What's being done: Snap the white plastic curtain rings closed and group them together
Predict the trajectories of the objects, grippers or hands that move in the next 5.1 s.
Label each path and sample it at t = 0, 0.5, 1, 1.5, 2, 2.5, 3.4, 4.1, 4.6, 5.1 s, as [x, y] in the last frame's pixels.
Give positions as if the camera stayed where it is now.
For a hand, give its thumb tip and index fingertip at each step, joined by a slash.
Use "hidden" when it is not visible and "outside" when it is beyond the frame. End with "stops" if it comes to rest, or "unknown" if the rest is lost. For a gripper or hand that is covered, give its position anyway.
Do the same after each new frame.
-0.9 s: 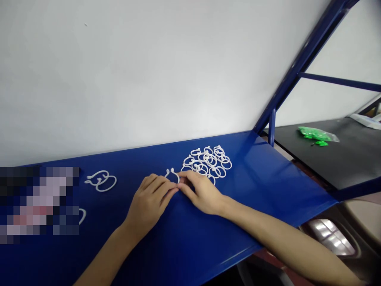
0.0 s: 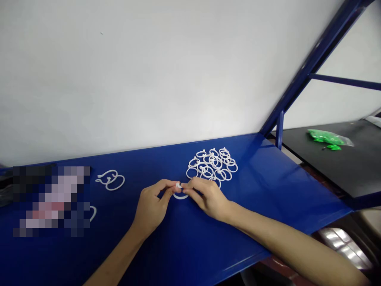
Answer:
white plastic curtain ring: [180, 191] [221, 160] hidden hidden hidden hidden hidden hidden hidden hidden
white plastic curtain ring: [115, 183] [138, 179] [160, 176] [179, 182] [189, 192] [185, 197] [217, 162] hidden hidden hidden
white plastic curtain ring: [108, 176] [108, 176] [108, 176] [108, 176] [108, 176] [108, 176] [122, 175] [179, 182] [184, 182] [181, 193]
left hand: [177, 185]/[179, 187] [143, 173]/[136, 166] [163, 179]/[160, 182] [181, 189]/[180, 193] [183, 187]/[184, 194] [180, 191]/[180, 202] [129, 176]/[123, 179] [182, 191]/[185, 191] [177, 183]/[177, 178] [175, 188]/[179, 192]
right hand: [186, 191]/[184, 195] [218, 156]/[216, 155] [218, 158]/[215, 157] [187, 185]/[188, 185] [189, 183]/[187, 184] [186, 196]/[183, 192] [213, 160]/[212, 159] [187, 186]/[187, 180] [189, 182]/[186, 177] [188, 194]/[183, 201]

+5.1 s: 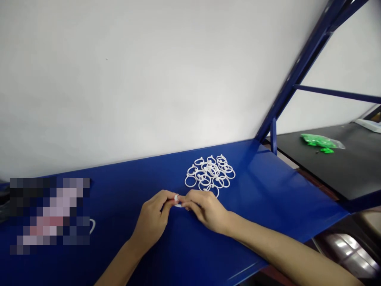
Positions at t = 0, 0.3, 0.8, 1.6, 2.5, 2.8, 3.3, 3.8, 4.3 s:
white plastic curtain ring: [179, 201] [199, 178] hidden hidden hidden hidden hidden hidden hidden
white plastic curtain ring: [87, 227] [87, 227] [134, 211] [183, 195] [179, 205] [180, 205] [199, 161] [199, 162] hidden
left hand: [173, 197]/[177, 201] [172, 193]/[171, 188] [108, 220]/[103, 223] [178, 198]/[178, 194] [173, 201]/[177, 203] [174, 202]/[179, 205] [177, 196]/[181, 194] [177, 197]/[182, 197] [179, 200]/[181, 195]
right hand: [186, 202]/[182, 210] [198, 177]/[194, 176] [225, 159]/[224, 159] [187, 193]/[181, 189] [186, 205]/[178, 212] [187, 205]/[178, 213] [200, 157]/[196, 159] [202, 160]/[196, 165] [199, 177]/[200, 160]

